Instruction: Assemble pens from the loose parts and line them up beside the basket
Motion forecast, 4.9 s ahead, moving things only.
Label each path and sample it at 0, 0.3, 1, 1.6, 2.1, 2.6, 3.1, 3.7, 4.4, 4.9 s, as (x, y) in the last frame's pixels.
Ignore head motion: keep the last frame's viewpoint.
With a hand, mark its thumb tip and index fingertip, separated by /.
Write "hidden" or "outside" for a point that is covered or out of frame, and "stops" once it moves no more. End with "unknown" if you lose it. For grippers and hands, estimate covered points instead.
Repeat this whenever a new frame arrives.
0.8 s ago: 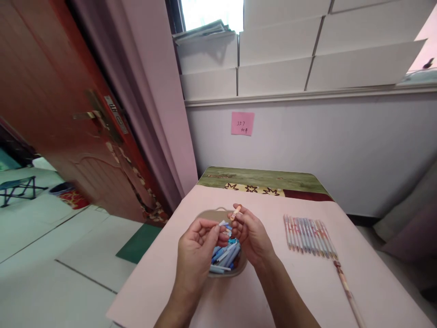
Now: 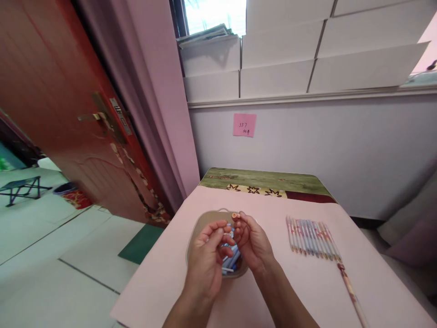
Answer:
short orange patterned pen barrel: (236, 217) (240, 210) (227, 218) (232, 210) (201, 231) (180, 248) (173, 254) (175, 245) (179, 246) (180, 248)
left hand: (226, 227)/(225, 222) (218, 218)/(217, 213) (222, 203)/(228, 197) (231, 212)/(232, 206) (201, 227)/(199, 224) (183, 250)/(181, 237) (176, 260)/(177, 246) (177, 250)/(179, 240) (181, 250)/(183, 241) (182, 255)/(184, 244)
right hand: (239, 213)/(239, 214) (245, 210)/(246, 210) (230, 218)/(236, 222) (235, 219)/(232, 216) (243, 217)/(240, 217) (238, 229)/(237, 231) (220, 231)/(219, 231) (219, 231)/(217, 230) (217, 234)/(218, 232) (219, 233)/(220, 232)

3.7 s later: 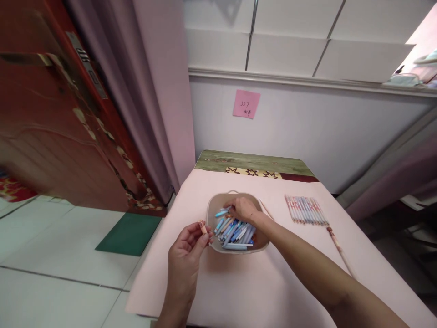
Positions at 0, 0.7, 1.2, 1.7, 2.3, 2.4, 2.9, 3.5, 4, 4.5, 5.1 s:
short orange patterned pen barrel: (203, 229) (207, 229) (211, 231) (230, 240) (222, 221) (230, 221) (226, 219) (245, 232) (246, 243) (213, 242) (215, 241)
left hand: (210, 233)/(204, 224) (213, 233)/(208, 224) (218, 237)/(212, 226) (236, 246)/(230, 233) (237, 219)/(231, 216) (248, 218)/(241, 213) (245, 215)/(238, 219) (254, 235)/(253, 239) (255, 251)/(258, 246) (217, 245)/(221, 231) (215, 243)/(213, 234)
right hand: (232, 212)/(228, 211) (230, 215)/(228, 213) (231, 213)/(231, 213) (243, 210)/(238, 209) (238, 208)/(239, 215) (242, 212)/(242, 220) (248, 215)/(246, 216) (258, 224)/(254, 223) (259, 240)/(249, 237) (268, 216)/(261, 215) (252, 216)/(249, 217)

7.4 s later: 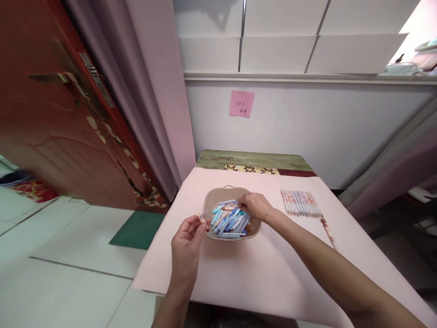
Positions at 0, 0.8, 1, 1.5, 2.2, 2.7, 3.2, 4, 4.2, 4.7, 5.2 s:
short orange patterned pen barrel: (203, 221) (202, 223) (201, 222) (215, 224) (230, 240) (214, 234) (212, 232) (217, 230) (220, 233) (208, 229) (210, 229)
left hand: (207, 224)/(203, 217) (205, 224)/(202, 218) (204, 224)/(201, 219) (219, 228)/(217, 221) (233, 248)/(233, 238) (220, 242)/(217, 231) (218, 237)/(213, 228) (221, 235)/(217, 227) (221, 234)/(220, 226) (211, 233)/(208, 224) (214, 233)/(210, 226)
right hand: (244, 207)/(242, 209) (228, 208)/(231, 204) (229, 208)/(231, 205) (229, 202)/(231, 202) (234, 239)/(231, 240) (246, 211)/(242, 209) (253, 223)/(246, 221) (246, 222)/(245, 218) (243, 221)/(242, 220) (249, 212)/(245, 211) (252, 204)/(248, 205)

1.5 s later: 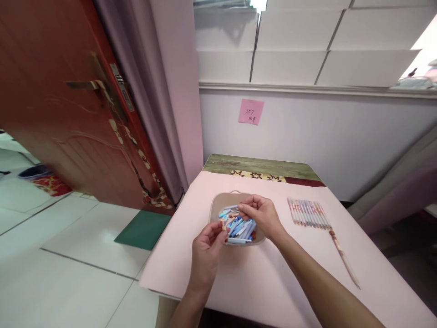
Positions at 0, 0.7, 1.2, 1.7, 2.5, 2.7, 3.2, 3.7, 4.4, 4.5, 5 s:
short orange patterned pen barrel: (224, 227) (239, 242) (225, 236) (222, 233) (226, 232) (228, 235) (217, 231) (219, 231) (218, 227) stops
left hand: (228, 231)/(226, 223) (242, 250)/(242, 241) (231, 244)/(227, 233) (228, 239)/(222, 230) (230, 237)/(226, 229) (231, 237)/(229, 229) (221, 235)/(217, 226) (223, 235)/(219, 228) stops
right hand: (238, 206)/(240, 206) (244, 241)/(242, 243) (256, 215)/(252, 213) (260, 229)/(253, 226) (252, 228)/(251, 223) (250, 226)/(248, 225) (256, 217)/(252, 216) (259, 210)/(255, 210) (239, 210)/(239, 212) (234, 211)/(235, 210) (239, 201)/(237, 203)

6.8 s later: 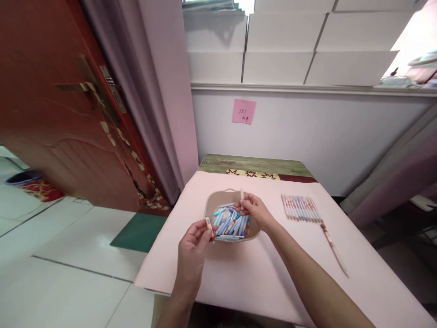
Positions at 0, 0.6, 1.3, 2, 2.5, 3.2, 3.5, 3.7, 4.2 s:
short orange patterned pen barrel: (209, 225) (201, 226) (204, 225) (236, 215) (225, 190) (229, 187) (231, 189) (231, 189) (237, 198)
cream pen barrel: hidden hidden (237, 205) (262, 196) (257, 197) (255, 199) stops
white pen refill: hidden hidden hidden (244, 207) (232, 187) (236, 181) (237, 184) (239, 185) (245, 193)
left hand: (212, 228)/(210, 222) (206, 225)/(206, 225) (219, 223)/(214, 225) (248, 213)/(243, 217) (238, 184)/(236, 190) (239, 179)/(239, 183) (242, 182)/(241, 186) (244, 183)/(242, 188) (251, 194)/(244, 191)
right hand: (240, 201)/(236, 202) (236, 211)/(236, 213) (241, 210)/(240, 208) (255, 198)/(255, 202) (253, 195)/(253, 198) (258, 200)/(254, 197) (256, 200)/(254, 198) (257, 199)/(256, 200) (257, 200)/(257, 200)

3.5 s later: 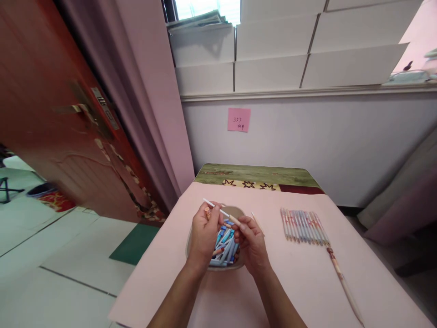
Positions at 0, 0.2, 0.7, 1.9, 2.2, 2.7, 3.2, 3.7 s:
short orange patterned pen barrel: (208, 213) (208, 214) (217, 223) (221, 239) (223, 240) (231, 245) (234, 249) (230, 246)
white pen refill: (216, 208) (217, 208) (228, 216) hidden hidden hidden hidden hidden
left hand: (220, 206)/(221, 209) (222, 206)/(222, 212) (232, 219)/(227, 214) (227, 240)/(232, 240) (229, 242)/(233, 242) (233, 244)/(234, 248) (240, 249)/(237, 252) (235, 242)/(238, 250)
right hand: (240, 224)/(239, 221) (241, 224)/(242, 223) (241, 224)/(243, 223) (244, 224)/(243, 226) (240, 226)/(237, 225) (239, 227)/(234, 223) (232, 233)/(238, 236) (235, 232)/(232, 227)

